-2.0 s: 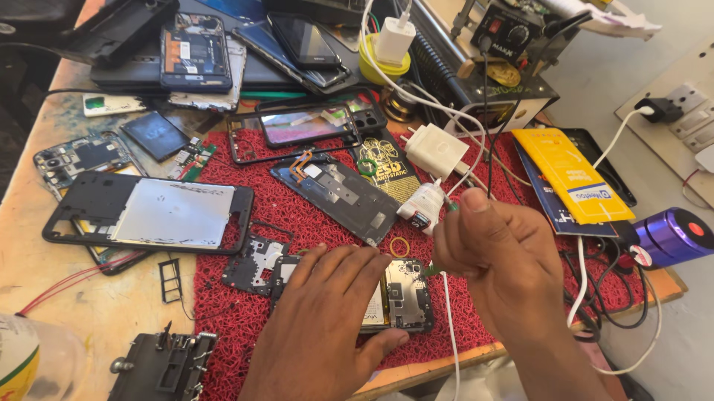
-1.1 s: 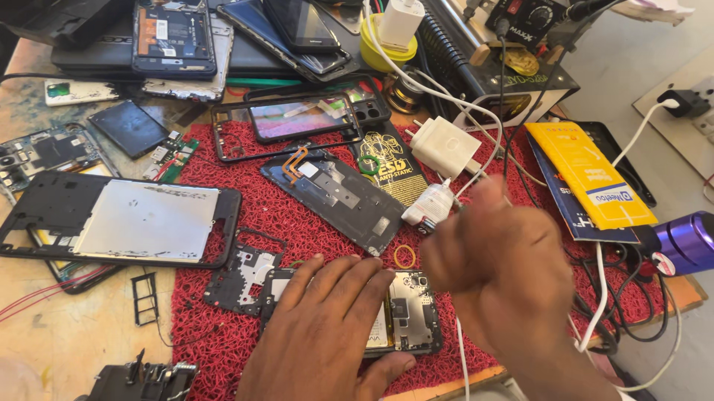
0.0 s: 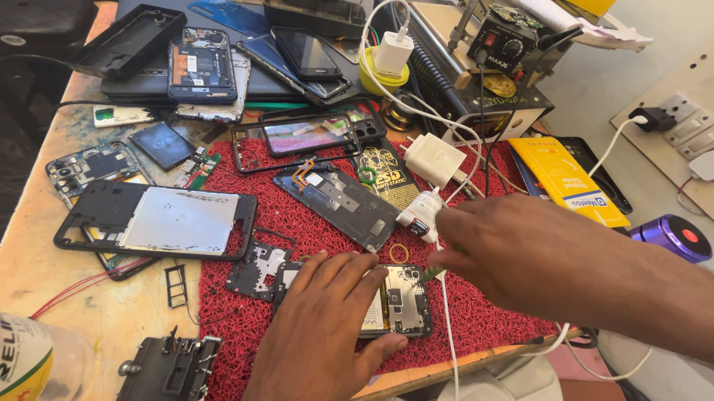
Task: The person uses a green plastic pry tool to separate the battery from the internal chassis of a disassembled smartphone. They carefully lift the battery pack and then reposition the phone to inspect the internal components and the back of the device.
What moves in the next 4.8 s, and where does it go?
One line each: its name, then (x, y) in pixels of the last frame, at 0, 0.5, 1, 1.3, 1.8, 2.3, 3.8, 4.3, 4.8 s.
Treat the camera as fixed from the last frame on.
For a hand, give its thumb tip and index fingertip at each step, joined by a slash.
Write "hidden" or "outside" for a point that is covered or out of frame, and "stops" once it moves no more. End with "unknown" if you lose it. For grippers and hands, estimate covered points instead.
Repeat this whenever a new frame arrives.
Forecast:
green precision screwdriver: (432, 273) (437, 263) (453, 253) (450, 251) (451, 246) (483, 220) (439, 296) (444, 281) (439, 296)
left hand: (402, 344)/(375, 268) (402, 344)/(376, 269) (401, 343)/(374, 269) (402, 343)/(376, 270) (401, 342)/(374, 271) (400, 255)/(395, 248) (403, 341)/(383, 257) (406, 337)/(385, 251) (439, 327)/(433, 273)
right hand: (440, 267)/(469, 249) (428, 279)/(410, 260) (444, 261)/(444, 249) (443, 258)/(435, 236) (446, 259)/(431, 235) (492, 238)/(483, 211) (461, 248)/(476, 284) (435, 262)/(484, 268) (480, 313)/(442, 285)

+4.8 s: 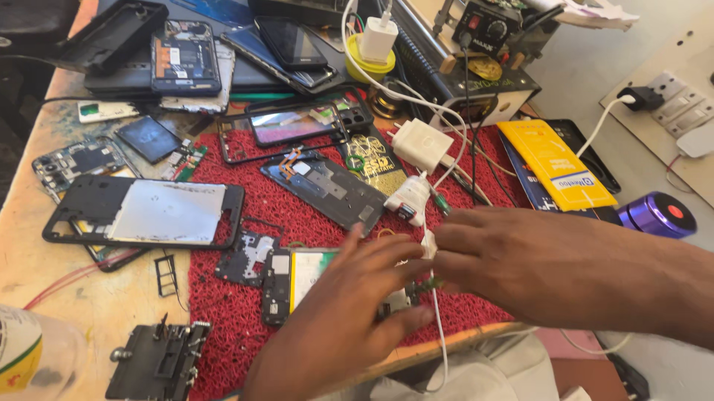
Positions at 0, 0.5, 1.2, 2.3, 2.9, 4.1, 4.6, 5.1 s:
green precision screwdriver: (427, 285) (434, 276) (435, 280) (441, 282) (435, 277) (485, 230) (509, 259) (471, 283)
left hand: (427, 315)/(423, 263) (426, 290)/(427, 274) (441, 293)/(441, 271) (461, 303)/(469, 259) (455, 292)/(415, 269) (407, 256)/(406, 247) (354, 181)/(352, 174) (405, 330)/(413, 285)
right hand: (468, 302)/(431, 274) (444, 326)/(386, 218) (466, 335)/(392, 221) (470, 334)/(403, 217) (444, 264)/(431, 225) (498, 245)/(494, 219) (503, 270)/(496, 248) (471, 289)/(464, 266)

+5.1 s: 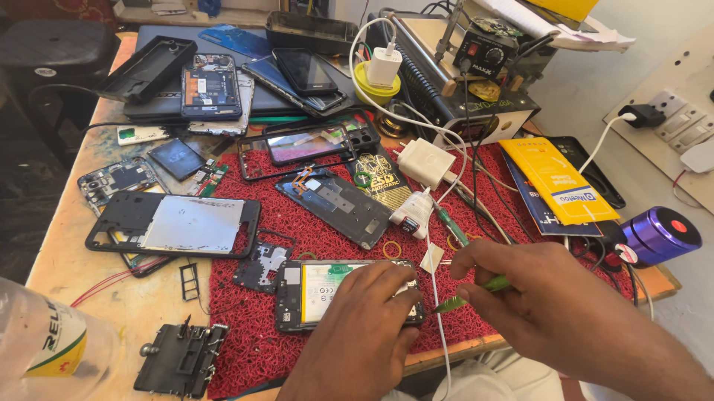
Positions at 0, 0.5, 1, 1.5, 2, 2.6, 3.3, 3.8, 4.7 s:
green precision screwdriver: (473, 294) (467, 297) (457, 299) (445, 301) (445, 300) (445, 302) (478, 268) (464, 293) (458, 293)
left hand: (410, 340)/(417, 296) (412, 336)/(415, 301) (426, 320)/(438, 301) (448, 321)/(444, 287) (463, 321)/(441, 295) (388, 319)/(371, 300) (422, 327)/(421, 298) (414, 334)/(415, 310) (415, 339)/(421, 315)
right hand: (473, 300)/(466, 278) (445, 296)/(436, 276) (418, 285)/(425, 241) (431, 336)/(394, 246) (470, 288)/(463, 254) (460, 308)/(436, 291) (474, 282)/(465, 261) (460, 297)/(442, 271) (464, 308)/(442, 277)

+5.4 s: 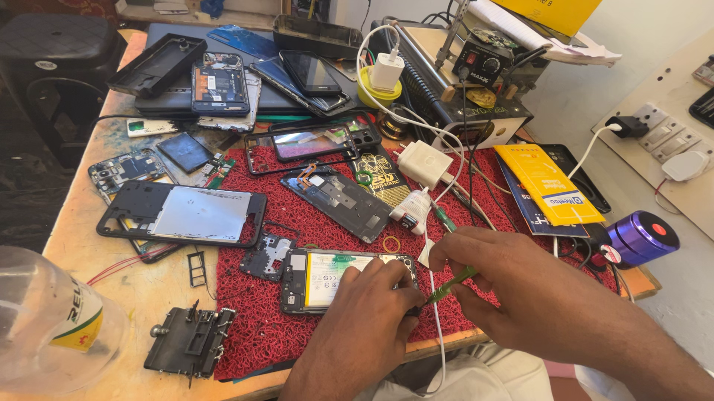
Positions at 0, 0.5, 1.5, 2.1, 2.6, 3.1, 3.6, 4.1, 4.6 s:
green precision screwdriver: (453, 283) (450, 286) (436, 288) (446, 275) (585, 257) (525, 282) (517, 284) (521, 284) (530, 278)
left hand: (415, 327)/(419, 310) (415, 327)/(421, 305) (378, 316)/(378, 287) (401, 322)/(406, 296) (418, 314)/(417, 315) (412, 316)/(414, 313) (399, 321)/(407, 308) (373, 227)/(363, 223) (338, 224)/(334, 217)
right hand: (465, 302)/(439, 270) (458, 305)/(429, 278) (442, 312)/(427, 284) (458, 290)/(442, 273) (544, 271)/(539, 248) (499, 286)/(503, 273) (487, 295)/(487, 283) (491, 295)/(489, 284) (493, 297)/(491, 284)

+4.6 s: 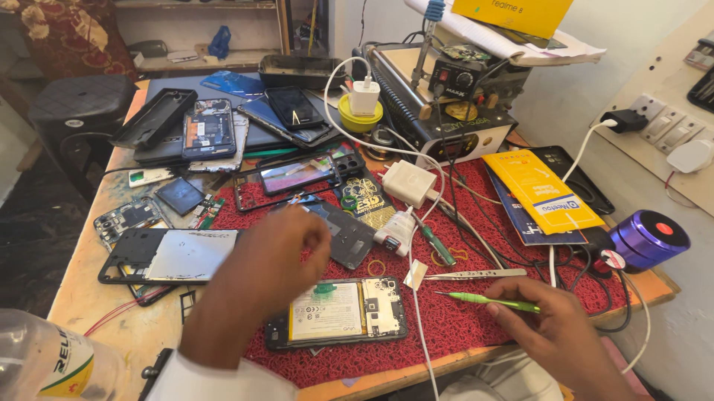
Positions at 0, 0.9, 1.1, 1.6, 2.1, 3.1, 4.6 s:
green precision screwdriver: (491, 301) (398, 281) (401, 286) (448, 284) (464, 254) stops
metal tweezers: (477, 274) (477, 274) (477, 274) (477, 274) (463, 278) (406, 300) (448, 343)
left hand: (323, 252)/(320, 244) (370, 350)/(366, 299) (369, 349)/(365, 301) (366, 347)/(362, 300) (366, 350)/(359, 299) (368, 349)/(350, 290) (365, 356)/(348, 282)
right hand: (491, 313)/(489, 299) (453, 311)/(448, 295) (440, 309)/(434, 297) (470, 285)/(469, 275) (475, 287)/(472, 274) (434, 313)/(412, 298) (453, 351)/(451, 334)

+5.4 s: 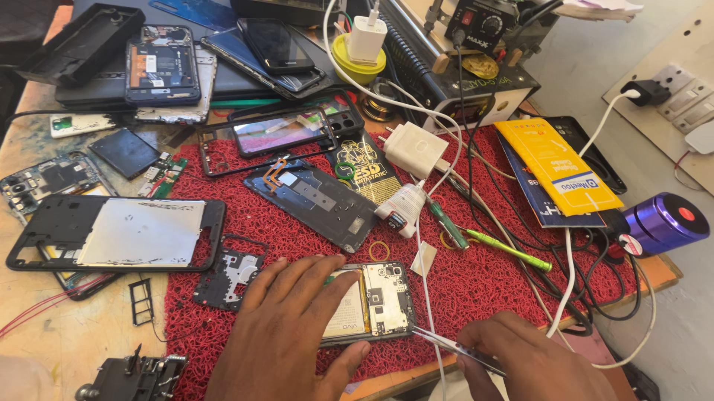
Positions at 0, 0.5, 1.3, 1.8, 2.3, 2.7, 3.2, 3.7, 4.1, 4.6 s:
green precision screwdriver: (507, 250) (507, 250) (507, 250) (507, 250) (507, 238) (450, 240) (381, 241) (363, 277) (362, 310) hidden
metal tweezers: (459, 350) (446, 362) (421, 359) (452, 353) (492, 204) stops
left hand: (360, 352)/(348, 272) (358, 352)/(351, 272) (389, 342)/(347, 259) (381, 342)/(343, 260) (385, 349)/(347, 267) (392, 351)/(351, 265) (395, 352)/(355, 266) (396, 345)/(351, 265) stops
right hand: (467, 365)/(472, 351) (445, 365)/(455, 348) (422, 376)/(432, 362) (455, 381)/(452, 367) (521, 260)/(522, 248) (492, 265)/(478, 246) (447, 258)/(440, 243) (430, 251)/(476, 244) (410, 249)/(404, 238) (417, 174)/(449, 234)

